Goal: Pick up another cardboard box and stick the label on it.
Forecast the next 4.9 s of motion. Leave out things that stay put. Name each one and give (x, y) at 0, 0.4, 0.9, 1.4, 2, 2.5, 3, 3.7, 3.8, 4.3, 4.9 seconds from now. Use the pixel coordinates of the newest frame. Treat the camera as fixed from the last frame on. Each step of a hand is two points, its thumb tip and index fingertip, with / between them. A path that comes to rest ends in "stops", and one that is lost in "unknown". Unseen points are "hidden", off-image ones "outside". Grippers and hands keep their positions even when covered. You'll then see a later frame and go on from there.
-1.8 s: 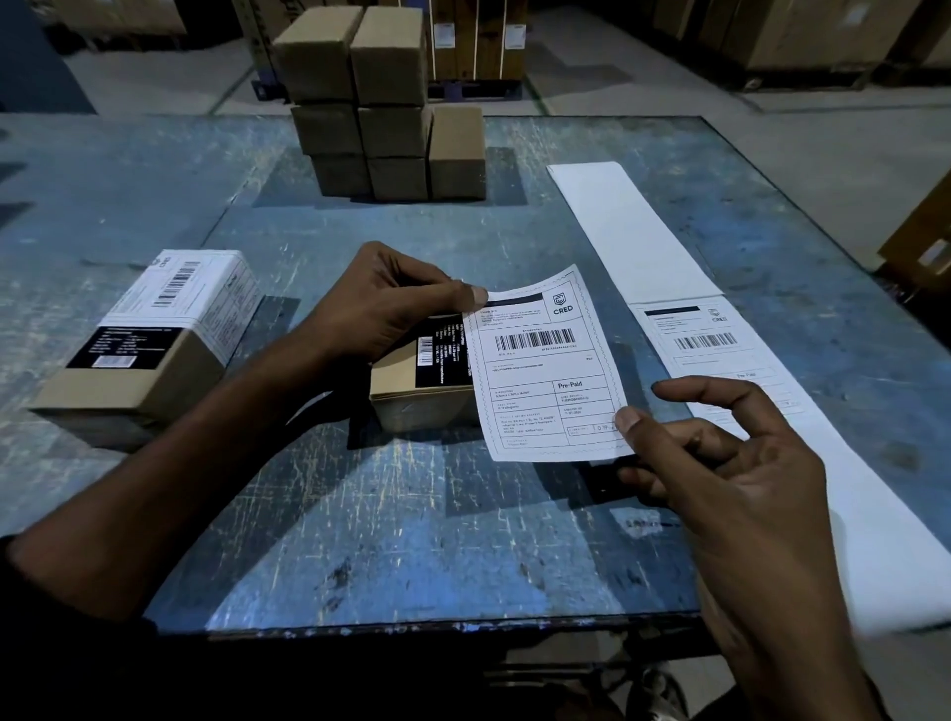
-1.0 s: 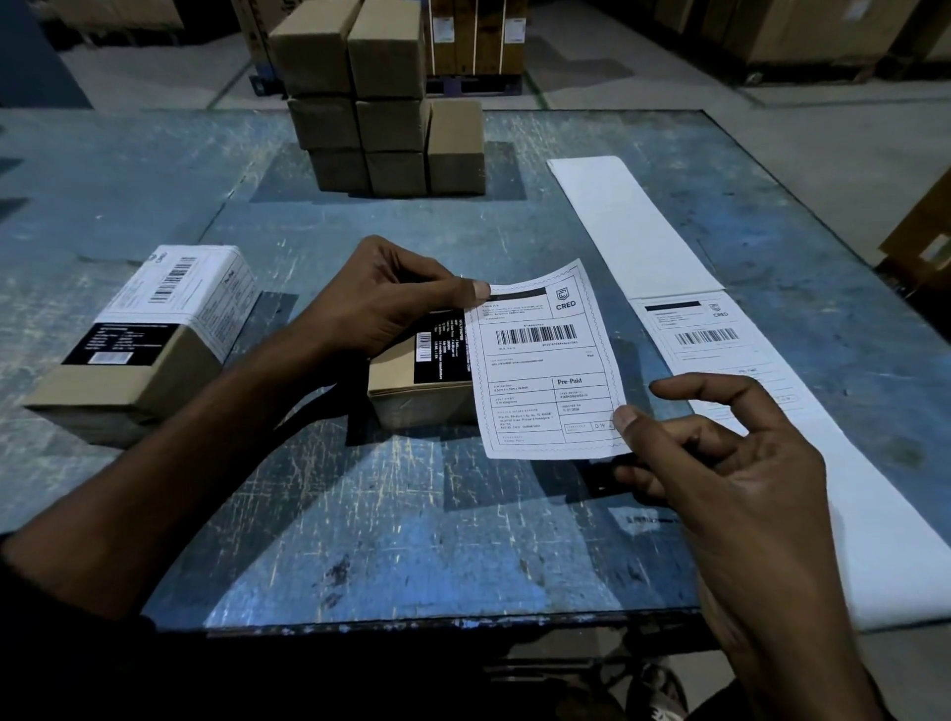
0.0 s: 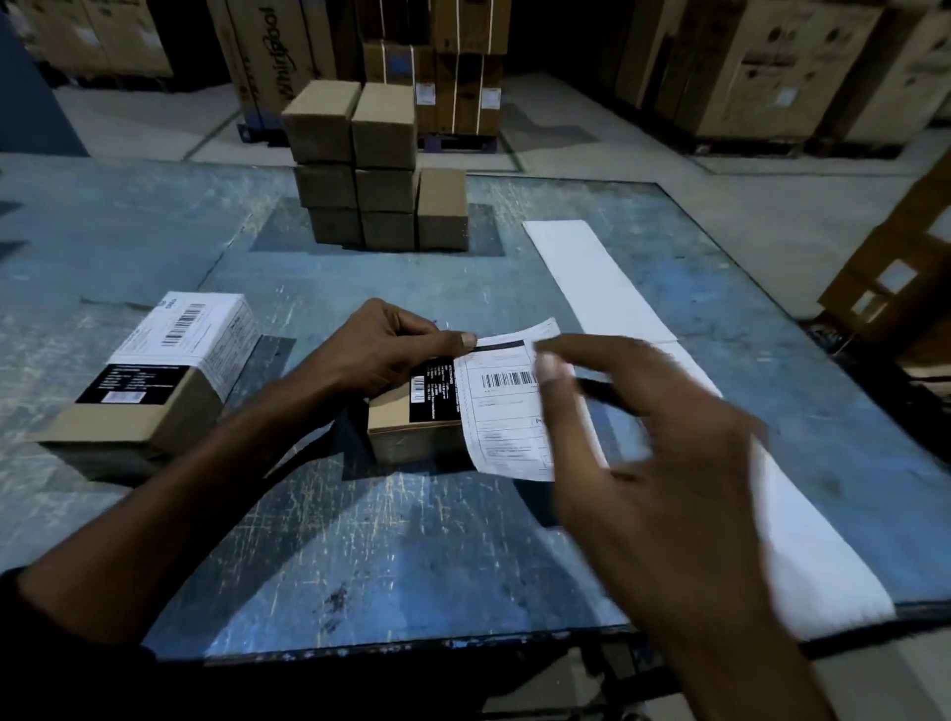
small cardboard box with black sticker: (449, 407) (447, 404) (454, 405) (453, 406) (451, 406) (450, 407) (459, 408) (448, 262) (441, 246) (461, 244) (462, 253)
white shipping label: (520, 404) (525, 380) (520, 403) (513, 403) (511, 401) (524, 392) (527, 409) (510, 281) (497, 272) (521, 268) (514, 290)
left hand: (481, 337)/(460, 364) (433, 397)/(451, 355) (423, 399)/(455, 356) (421, 393)/(441, 361) (421, 394)/(435, 366) (422, 390)/(433, 364) (418, 450)/(447, 367) (428, 321)/(406, 191) (430, 318)/(379, 151) (484, 215)/(419, 187) (451, 241)/(403, 215)
right hand: (549, 360)/(534, 344) (427, 424)/(446, 348) (560, 372)/(595, 309) (500, 408)/(531, 336) (494, 415)/(516, 342) (423, 439)/(453, 351) (597, 350)/(547, 351) (519, 205)/(529, 213) (511, 226)/(507, 213) (532, 225)/(542, 224) (491, 226)/(531, 232)

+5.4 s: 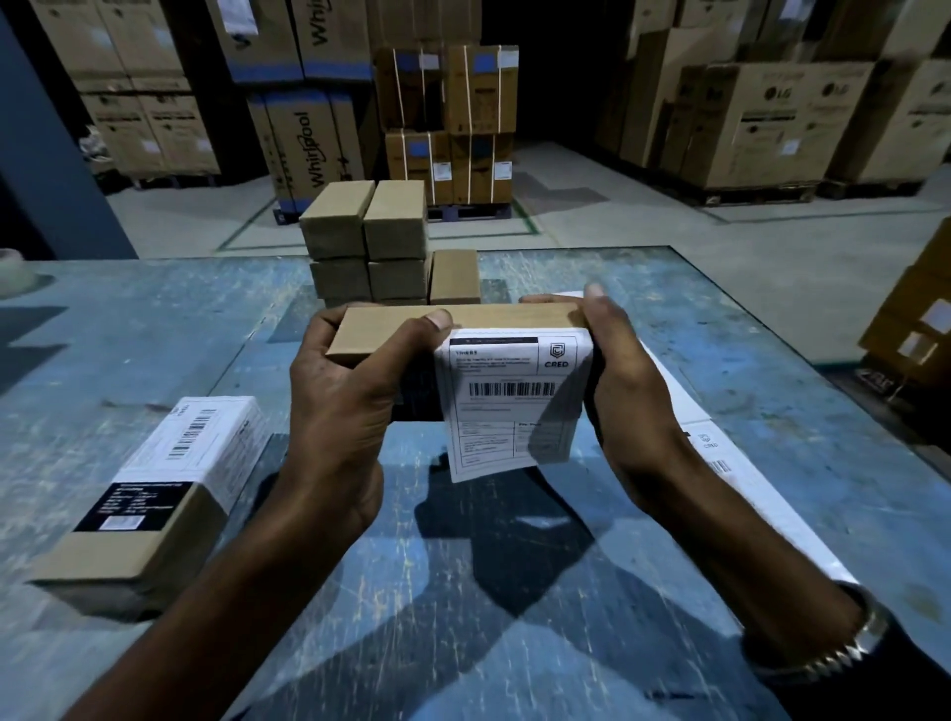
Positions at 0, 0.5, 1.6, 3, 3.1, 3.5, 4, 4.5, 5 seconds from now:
small cardboard box with black sticker: (458, 357) (448, 353) (441, 376) (453, 380) (451, 378) (442, 387) (458, 377) (466, 392) (463, 392)
white shipping label: (514, 398) (505, 392) (502, 400) (520, 371) (517, 370) (499, 359) (507, 374) (515, 386) (515, 382)
left hand: (440, 328)/(394, 307) (426, 315)/(386, 299) (418, 317)/(437, 343) (428, 314)/(436, 347) (424, 310)/(434, 342) (425, 322)/(437, 361) (446, 335)/(433, 320) (466, 377)/(437, 355) (463, 367)/(446, 362)
right hand: (585, 284)/(504, 329) (579, 272)/(511, 307) (549, 274)/(513, 259) (582, 286)/(531, 295) (584, 277)/(523, 297) (567, 281)/(524, 287) (546, 345)/(534, 335) (535, 351)/(508, 359) (514, 427)/(522, 361)

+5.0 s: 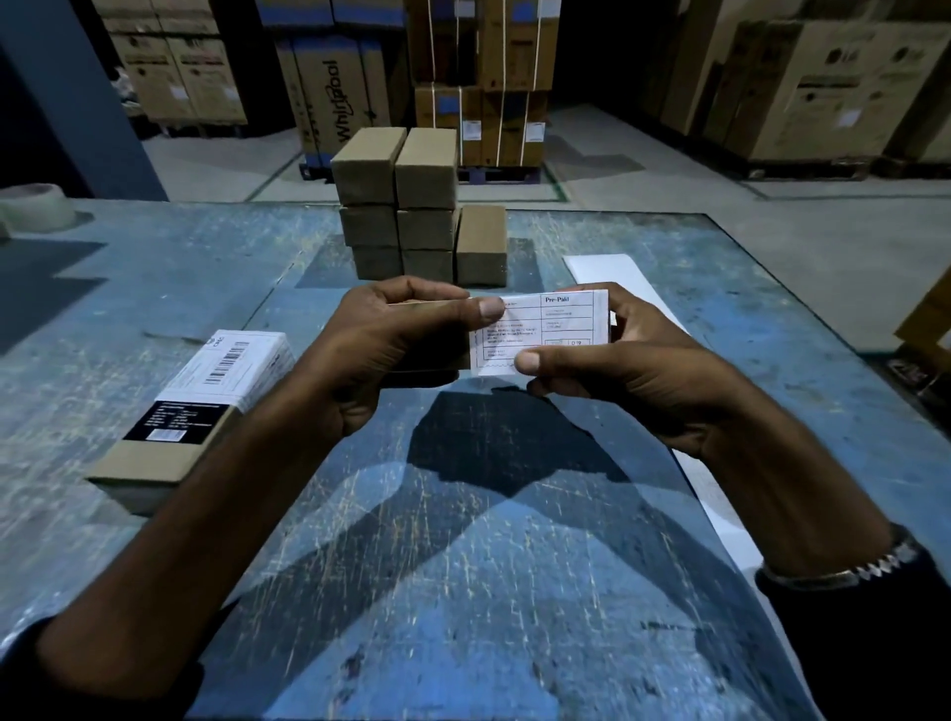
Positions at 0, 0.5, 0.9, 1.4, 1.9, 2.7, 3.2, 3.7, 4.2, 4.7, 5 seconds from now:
small cardboard box with black sticker: (487, 336) (485, 331) (489, 331) (488, 324) (501, 339) (505, 322) (505, 321) (504, 325) stops
white shipping label: (539, 329) (536, 320) (537, 322) (531, 311) (540, 318) (552, 280) (553, 282) (553, 287) (560, 280) (544, 281) (551, 277)
left hand: (490, 308)/(472, 307) (490, 294)/(472, 302) (493, 295)/(473, 308) (482, 281)/(463, 310) (489, 296)/(461, 304) (490, 295)/(447, 289) (491, 300)/(449, 288) (489, 301)/(448, 290) (495, 285)/(456, 305) (498, 294)/(454, 316) (498, 293)/(451, 316)
right hand: (536, 370)/(547, 312) (537, 327)/(539, 301) (535, 286)/(539, 299) (538, 391)/(543, 294) (557, 297)/(549, 308) (570, 326)/(549, 293) (545, 326)/(544, 287) (526, 327)/(541, 286) (520, 316)/(557, 282) (574, 254)/(563, 300) (621, 236)/(566, 316)

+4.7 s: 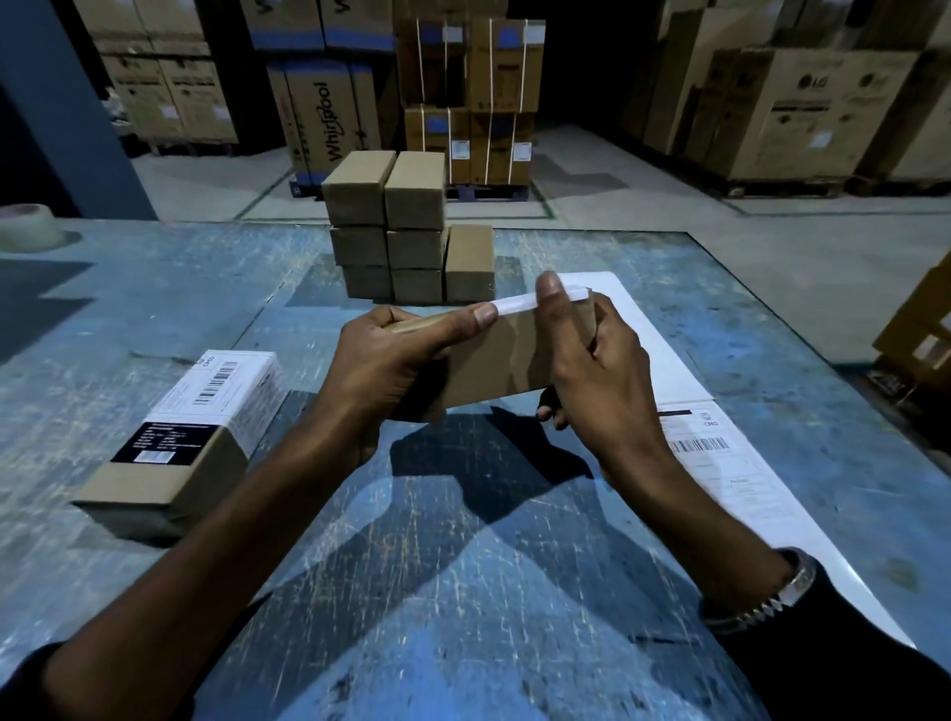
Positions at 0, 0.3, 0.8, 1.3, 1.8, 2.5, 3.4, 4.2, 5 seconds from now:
small cardboard box with black sticker: (490, 354) (491, 349) (493, 336) (502, 324) (487, 342) (494, 328) (506, 369) (494, 392) (433, 468)
white shipping label: (529, 302) (535, 297) (530, 299) (547, 305) (518, 318) (539, 324) (538, 346) (527, 374) (453, 438)
left hand: (484, 315)/(442, 335) (485, 314)/(439, 335) (486, 318)/(436, 307) (489, 333)/(436, 288) (481, 305)/(430, 302) (469, 299)/(429, 292) (499, 338)/(498, 345) (469, 314)/(484, 352) (442, 512)/(433, 451)
right hand: (557, 276)/(547, 319) (601, 259)/(551, 335) (613, 258)/(541, 290) (639, 260)/(564, 288) (619, 262)/(543, 296) (628, 263)/(564, 261) (581, 280)/(556, 245) (564, 325)/(541, 346) (462, 384)/(447, 370)

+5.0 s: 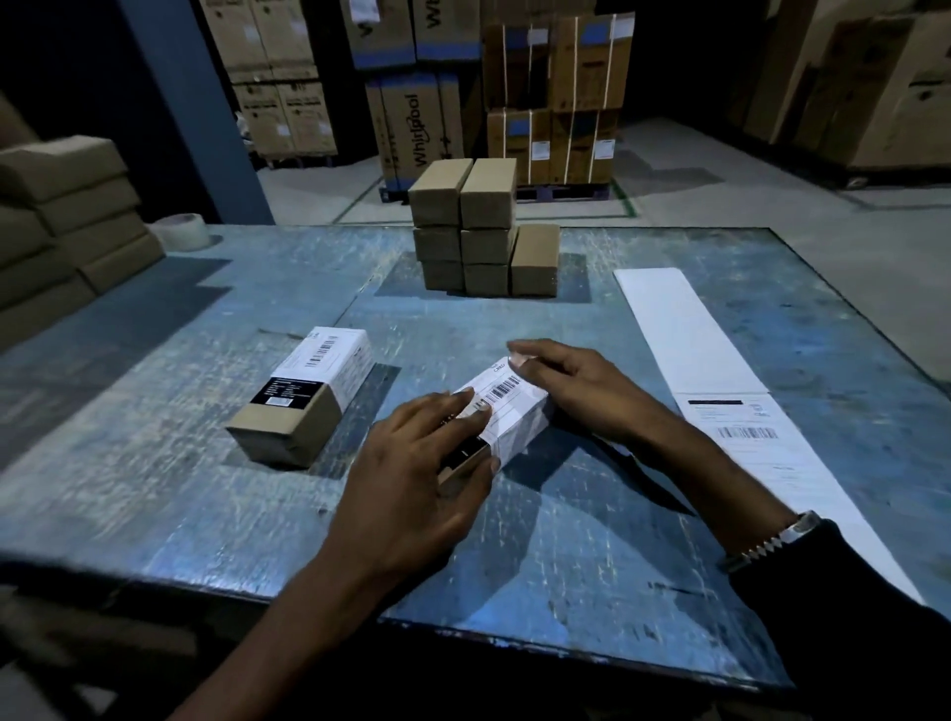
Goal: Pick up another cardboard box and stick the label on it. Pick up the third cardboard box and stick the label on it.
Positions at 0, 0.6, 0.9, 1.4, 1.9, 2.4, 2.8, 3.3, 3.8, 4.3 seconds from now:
small cardboard box with black sticker: (484, 425) (470, 395) (477, 405) (459, 434) (373, 406) (356, 397) (334, 384) (325, 389) stops
white shipping label: (504, 404) (477, 393) (486, 402) (498, 425) (423, 356) (382, 361) (355, 347) (346, 352) stops
small cardboard box with white label: (303, 394) (303, 394) (303, 394) (303, 394) (303, 394) (275, 385) (256, 384) stops
left hand: (490, 461)/(486, 412) (429, 399)/(449, 363) (445, 420)/(461, 382) (500, 449)/(495, 388) (437, 371)/(413, 345) (402, 384)/(339, 342) (375, 372)/(319, 349) (505, 370)/(486, 358) (501, 370)/(494, 356) (526, 387)/(532, 376)
right hand: (513, 359)/(503, 349) (506, 392)/(520, 397) (513, 444)/(503, 386) (529, 389)/(530, 371) (519, 394)/(526, 395) (516, 399)/(521, 398) (519, 396)/(524, 397) (536, 373)/(539, 381) (509, 284)/(532, 246) (520, 282)/(548, 286)

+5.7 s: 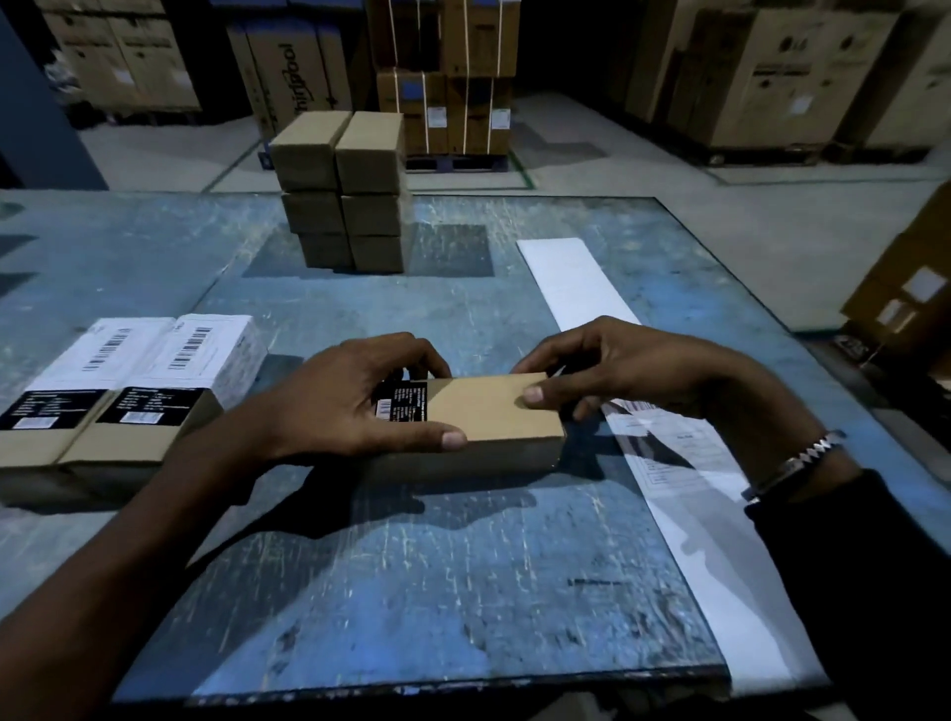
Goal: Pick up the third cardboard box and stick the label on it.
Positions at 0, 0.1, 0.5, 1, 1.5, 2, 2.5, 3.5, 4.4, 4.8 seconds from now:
white shipping label: (672, 450) (672, 450) (672, 450) (763, 552) (847, 674) (868, 687) (832, 667) (806, 615) (767, 523) (746, 490)
long white label backing strip: (646, 413) (646, 413) (646, 413) (690, 443) (706, 490) (726, 500) (713, 493) (703, 483) (689, 475) (694, 460)
left hand: (456, 433)/(450, 385) (457, 441)/(453, 387) (482, 414)/(449, 352) (696, 657)/(674, 629) outside/(729, 712) outside/(731, 694) outside/(735, 696) outside/(718, 701) (766, 678)/(749, 655) (742, 553)/(720, 433)
right hand: (533, 393)/(513, 382) (538, 386)/(518, 375) (652, 420)/(650, 415) (717, 605)/(673, 544) (765, 709)/(716, 638) (754, 701)/(727, 663) (755, 692)/(743, 673) (775, 536)/(784, 554) (764, 438)/(763, 452) (743, 417)/(739, 425)

